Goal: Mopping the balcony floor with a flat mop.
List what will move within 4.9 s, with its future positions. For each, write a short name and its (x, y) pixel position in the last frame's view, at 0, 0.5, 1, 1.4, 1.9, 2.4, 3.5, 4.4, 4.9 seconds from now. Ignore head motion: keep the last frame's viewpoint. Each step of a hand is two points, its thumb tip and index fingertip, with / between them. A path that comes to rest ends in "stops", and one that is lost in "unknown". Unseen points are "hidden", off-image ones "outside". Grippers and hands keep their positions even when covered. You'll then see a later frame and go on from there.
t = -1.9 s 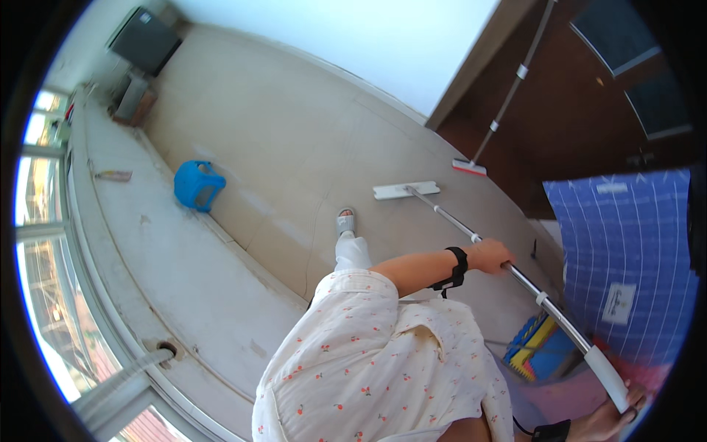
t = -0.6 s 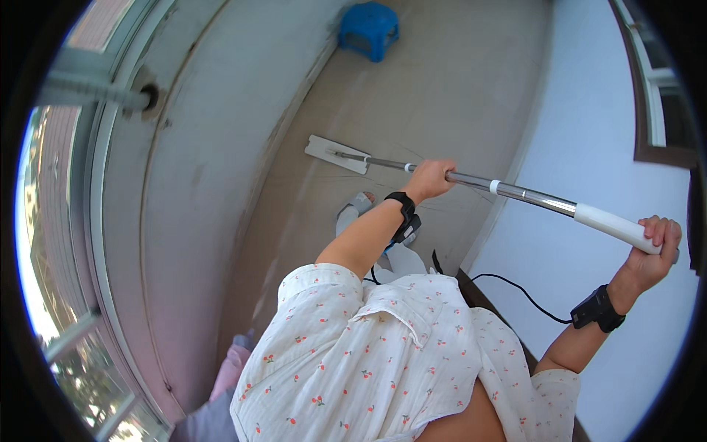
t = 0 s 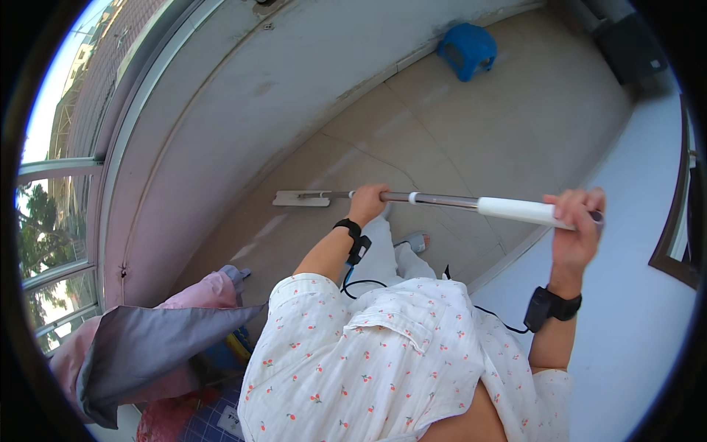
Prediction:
flat mop with metal pole and white head: (402, 197) (446, 133) (352, 139) (328, 176) (228, 168) (240, 175) (214, 196) (194, 198) (218, 187)
left hand: (384, 197)/(388, 194) (447, 139)/(450, 136) (359, 145)/(359, 140) (350, 175)/(350, 169) (261, 168)/(259, 164) (280, 170)/(279, 164) (246, 197)/(245, 192) (231, 188)/(228, 183) (249, 181)/(247, 178)
right hand: (581, 210)/(587, 210) (667, 176)/(669, 204) (559, 51)/(573, 66) outside (221, 50)/(234, 40) outside (189, 98)/(202, 98) (143, 140)/(162, 121) (198, 78)/(221, 66)

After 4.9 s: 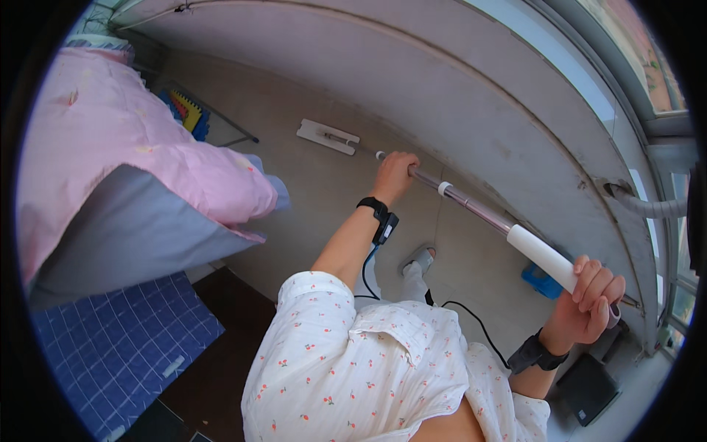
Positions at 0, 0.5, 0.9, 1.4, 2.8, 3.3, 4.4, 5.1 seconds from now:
flat mop with metal pole and white head: (429, 180) (455, 251) (340, 285) (270, 254) (181, 213) (208, 190) (166, 213) (193, 223)
left hand: (412, 169)/(416, 167) (431, 231)/(433, 228) (337, 251)/(338, 249) (292, 229)/(290, 227) (204, 201)/(202, 195) (228, 178)/(230, 175) (204, 193)/(205, 189) (234, 204)/(229, 190)
right hand: (606, 303)/(603, 309) (641, 305)/(638, 301) (563, 357)/(544, 337) (360, 324)/(373, 323) (188, 223)/(189, 232) (250, 211)/(244, 196) (212, 200)/(215, 216) (182, 283)/(188, 262)

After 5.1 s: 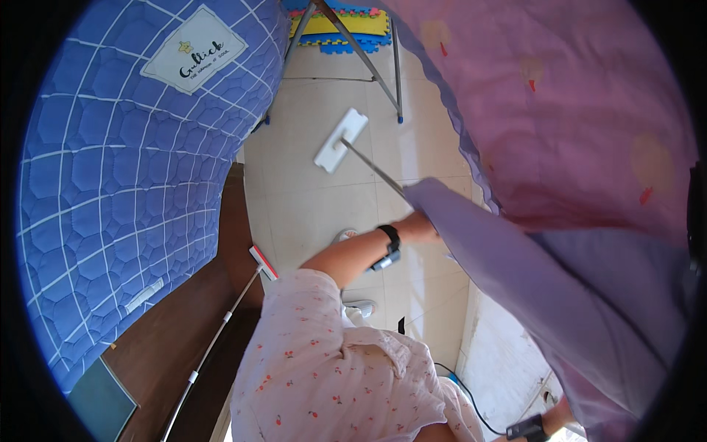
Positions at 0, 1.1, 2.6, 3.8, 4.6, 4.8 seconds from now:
flat mop with metal pole and white head: (398, 189) (506, 339) (502, 386) (444, 412) (499, 430) (510, 419)
left hand: (448, 232)/(455, 217) (492, 313)/(491, 313) (493, 361)/(496, 361) (427, 375)/(429, 374) (497, 371)/(499, 371) (504, 352)/(505, 352)
right hand: (591, 390)/(587, 382) (568, 436)/(559, 441) outside outside outside outside

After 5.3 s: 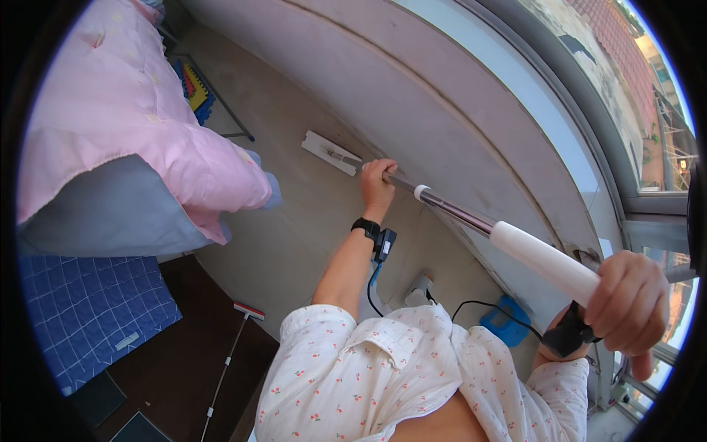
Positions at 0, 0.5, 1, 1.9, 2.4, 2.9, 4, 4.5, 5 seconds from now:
flat mop with metal pole and white head: (404, 183) (382, 151) (422, 153) (395, 130) (375, 126) (418, 147) (495, 341) (520, 393) (527, 364)
left hand: (389, 166)/(390, 164) (362, 156)/(365, 153) (399, 161)/(403, 155) (380, 142)/(380, 140) (357, 142)/(360, 137) (393, 159)/(396, 155) (454, 309)/(458, 307) (502, 373)/(504, 374) (508, 345)/(510, 345)
right hand: (625, 384)/(618, 348) (586, 203)/(571, 220) (670, 217)/(654, 223) (632, 250)/(606, 227) (559, 152)/(546, 179) (655, 226)/(637, 231) outside outside outside

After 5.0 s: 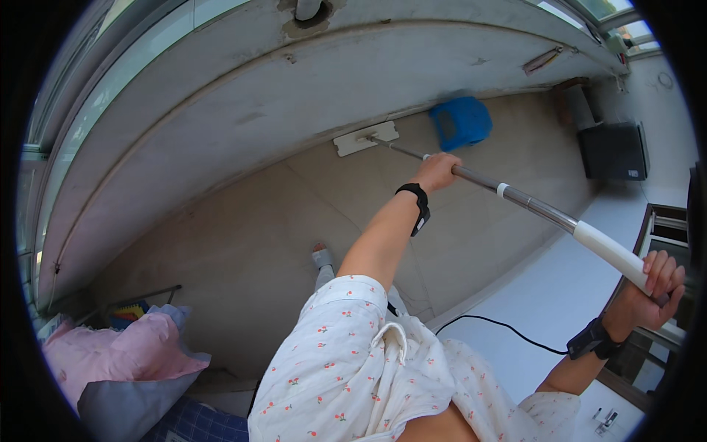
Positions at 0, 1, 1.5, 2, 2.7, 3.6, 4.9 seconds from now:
flat mop with metal pole and white head: (475, 177) (450, 175) (507, 184) (508, 142) (501, 118) (557, 137) (551, 192)
left hand: (453, 170)/(456, 167) (393, 177)/(394, 174) (429, 183)/(427, 181) (426, 165)/(427, 162) (431, 151)/(432, 150) (529, 147)/(530, 147) (506, 202)/(511, 199)
right hand: (679, 282)/(666, 290) (653, 211)/(637, 221) (645, 227)/(634, 225) (647, 157)/(636, 158) (637, 117)/(628, 121) (670, 181)/(668, 182) (687, 268)/(682, 265)

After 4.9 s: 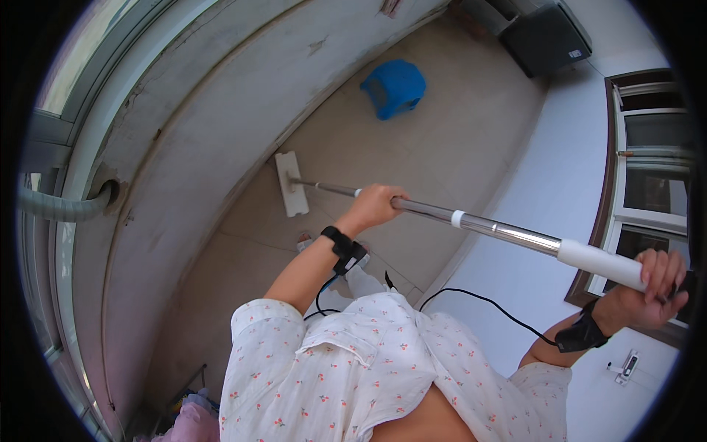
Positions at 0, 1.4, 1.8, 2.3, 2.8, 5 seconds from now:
flat mop with metal pole and white head: (423, 209) (236, 280) (337, 316) (369, 261) (294, 298) (271, 319)
left hand: (397, 206)/(403, 198) (245, 275)/(247, 269) (331, 294)/(330, 290) (369, 236)/(370, 233) (311, 267)/(303, 267) (307, 249)/(308, 249)
right hand: (678, 294)/(673, 277) (336, 203)/(330, 214) (569, 343)/(561, 344) (538, 381)/(522, 385) (547, 428)/(523, 427) unknown

